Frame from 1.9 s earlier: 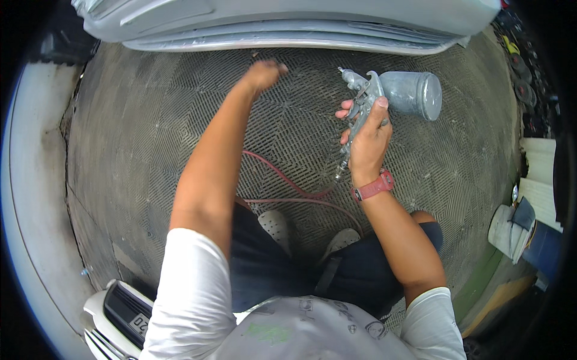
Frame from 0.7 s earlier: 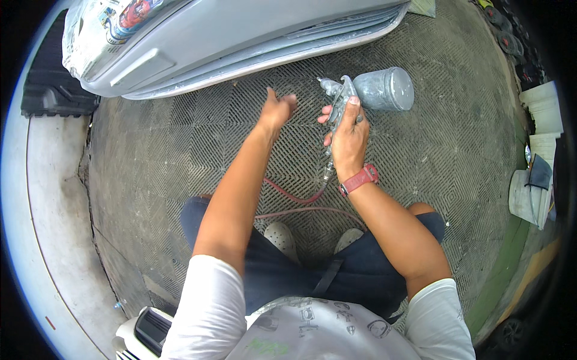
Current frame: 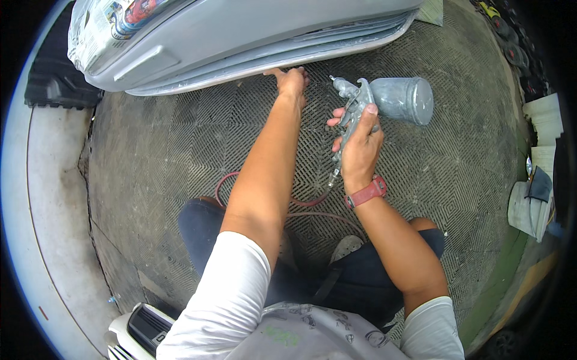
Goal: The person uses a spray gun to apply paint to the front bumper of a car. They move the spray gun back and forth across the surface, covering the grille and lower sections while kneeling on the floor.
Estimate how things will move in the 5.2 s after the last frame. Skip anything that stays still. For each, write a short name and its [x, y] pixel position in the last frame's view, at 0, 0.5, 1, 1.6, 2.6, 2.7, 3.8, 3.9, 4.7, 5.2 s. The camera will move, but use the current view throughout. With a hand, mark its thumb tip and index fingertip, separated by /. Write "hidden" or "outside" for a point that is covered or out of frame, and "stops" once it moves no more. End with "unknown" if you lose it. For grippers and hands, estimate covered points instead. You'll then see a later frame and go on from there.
gray paint spray gun with cup: [371, 94] [371, 96] [373, 96] [374, 99] [339, 108] [341, 108] [370, 107] [370, 106] [357, 107] [386, 99]
red air hose: [302, 203] [300, 203] [228, 179] [297, 188] [298, 198] [297, 196] [303, 171] [300, 168] [270, 163] [244, 155]
left hand: [303, 68]/[270, 70] [288, 63]/[287, 62] [327, 69]/[317, 59] [344, 124]/[346, 121] [302, 147]/[311, 145] [295, 130]/[304, 130] [192, 93]/[232, 61] [188, 91]/[225, 58] [172, 96]/[207, 80] [284, 52]/[328, 54]
right hand: [372, 103]/[345, 102] [374, 103]/[345, 103] [375, 102]/[346, 103] [375, 105]/[359, 101] [331, 112]/[327, 104] [334, 110]/[329, 103] [372, 113]/[349, 109] [371, 111]/[349, 108] [358, 114]/[337, 114] [385, 106]/[360, 103]

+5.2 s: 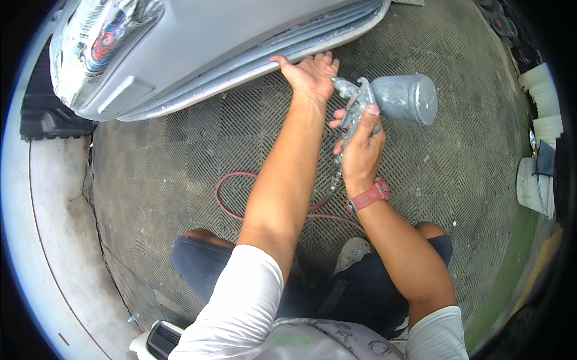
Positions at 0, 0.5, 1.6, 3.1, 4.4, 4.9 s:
gray paint spray gun with cup: [372, 94] [359, 97] [333, 111] [282, 96] [385, 61] [389, 52]
red air hose: [230, 175] [290, 205] [230, 183] [213, 194] [261, 139] [257, 169]
left hand: [260, 59]/[308, 53] [199, 97]/[236, 79] [315, 179]/[324, 170] [298, 174]/[306, 166] [325, 156]/[328, 143] [325, 156]/[328, 144]
right hand: [371, 103]/[346, 102] [362, 106]/[337, 109] [331, 122]/[313, 123] [283, 108]/[273, 101] [386, 70]/[364, 76] [393, 60]/[368, 70]

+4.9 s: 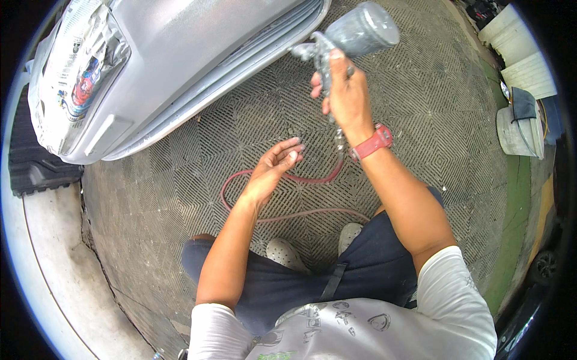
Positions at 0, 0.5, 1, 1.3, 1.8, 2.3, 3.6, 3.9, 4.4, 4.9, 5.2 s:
gray paint spray gun with cup: [329, 44] [389, 19] [293, 61] [290, 61] [368, 23] [376, 20] [304, 31] [265, 53] [267, 52] [312, 27] [336, 16]
red air hose: [234, 175] [255, 137] [241, 152] [235, 177] [244, 149] [250, 134] [222, 148] [218, 150] [214, 156] [222, 150] [231, 139]
left hand: [296, 153]/[298, 141] [293, 153]/[294, 142] [300, 152]/[301, 141] [297, 153]/[298, 143] [294, 152]/[295, 142] [291, 155]/[291, 145] [289, 159]/[290, 145] [288, 159]/[290, 146] [286, 161]/[287, 148] [282, 162]/[283, 148] [279, 165]/[279, 150]
right hand: [333, 51]/[315, 65] [391, 26]/[366, 34] [293, 73]/[279, 79] [292, 72]/[277, 78] [372, 29]/[346, 42] [379, 25]/[354, 29] [299, 40]/[292, 42] [258, 68]/[260, 56] [260, 66]/[262, 56] [309, 36]/[298, 41] [336, 21]/[320, 26]

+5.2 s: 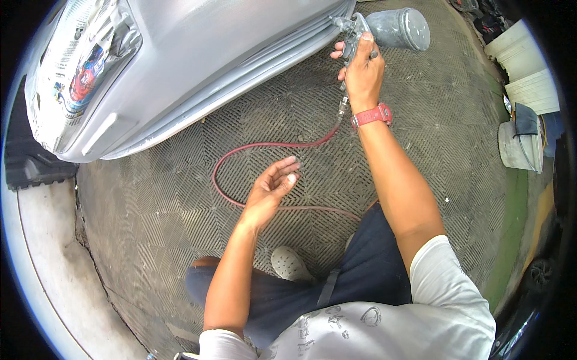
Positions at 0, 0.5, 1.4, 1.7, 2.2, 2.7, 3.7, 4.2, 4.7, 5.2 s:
gray paint spray gun with cup: [365, 26] [380, 24] [360, 32] [348, 36] [296, 66] [394, 37] [418, 28] [402, 51] [338, 80] [289, 98]
red air hose: [246, 147] [250, 133] [247, 148] [242, 145] [231, 172] [246, 141] [287, 127] [282, 136] [261, 161] [221, 194]
left hand: [295, 176]/[294, 160] [292, 178]/[290, 163] [304, 181]/[302, 162] [303, 178]/[300, 161] [308, 175]/[305, 157] [305, 175]/[302, 157] [327, 166]/[323, 148] [364, 124]/[366, 119] [344, 160]/[354, 155] [323, 180]/[331, 169]
right hand: [366, 32]/[346, 34] [381, 28]/[358, 33] [357, 39]/[341, 41] [346, 44]/[331, 46] [296, 77]/[284, 80] [393, 40]/[370, 41] [421, 35]/[390, 36] [400, 56]/[378, 66] [343, 102]/[328, 88] [300, 130]/[287, 100]

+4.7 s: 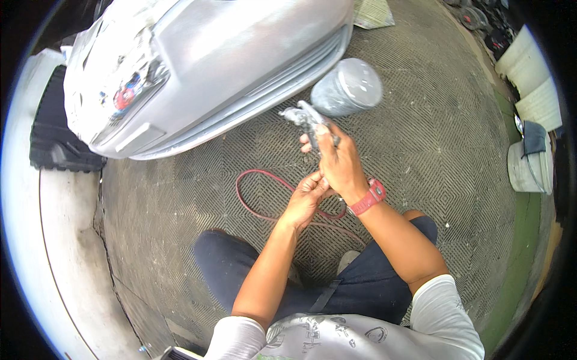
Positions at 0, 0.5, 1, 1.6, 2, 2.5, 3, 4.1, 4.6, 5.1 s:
gray paint spray gun with cup: [316, 109] [269, 124] [422, 23] [243, 61] outside outside outside outside outside outside
red air hose: [252, 171] [218, 191] [282, 150] [212, 209] [280, 158] [275, 156] [210, 195] [186, 97] [150, 134] outside
left hand: [330, 177]/[340, 174] [307, 193]/[316, 184] [307, 210]/[306, 181] [251, 220]/[238, 205] stops
right hand: [318, 127]/[311, 115] [274, 148]/[270, 125] [421, 34]/[401, 43] [246, 72]/[249, 83] outside outside outside outside/[221, 11] outside/[274, 1] outside

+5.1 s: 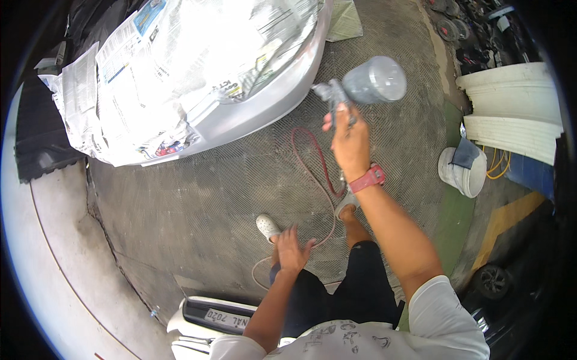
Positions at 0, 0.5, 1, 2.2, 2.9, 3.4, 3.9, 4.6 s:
gray paint spray gun with cup: [343, 90] [350, 56] [372, 27] outside [372, 19] outside [374, 9] [367, 38]
red air hose: [307, 133] [313, 148] [344, 187] [383, 110] [355, 119] [359, 106] [358, 114] [360, 115]
left hand: [315, 241]/[297, 224] [344, 201]/[335, 193] [334, 195]/[321, 187] [381, 126]/[370, 129] [342, 129]/[336, 133] [350, 119]/[342, 122] [348, 121]/[335, 126] [348, 118]/[335, 125]
right hand: [337, 104]/[329, 108] [352, 63]/[342, 76] [379, 32]/[367, 38] outside [386, 23]/[369, 30] outside [383, 14]/[370, 20] [378, 45]/[363, 48]

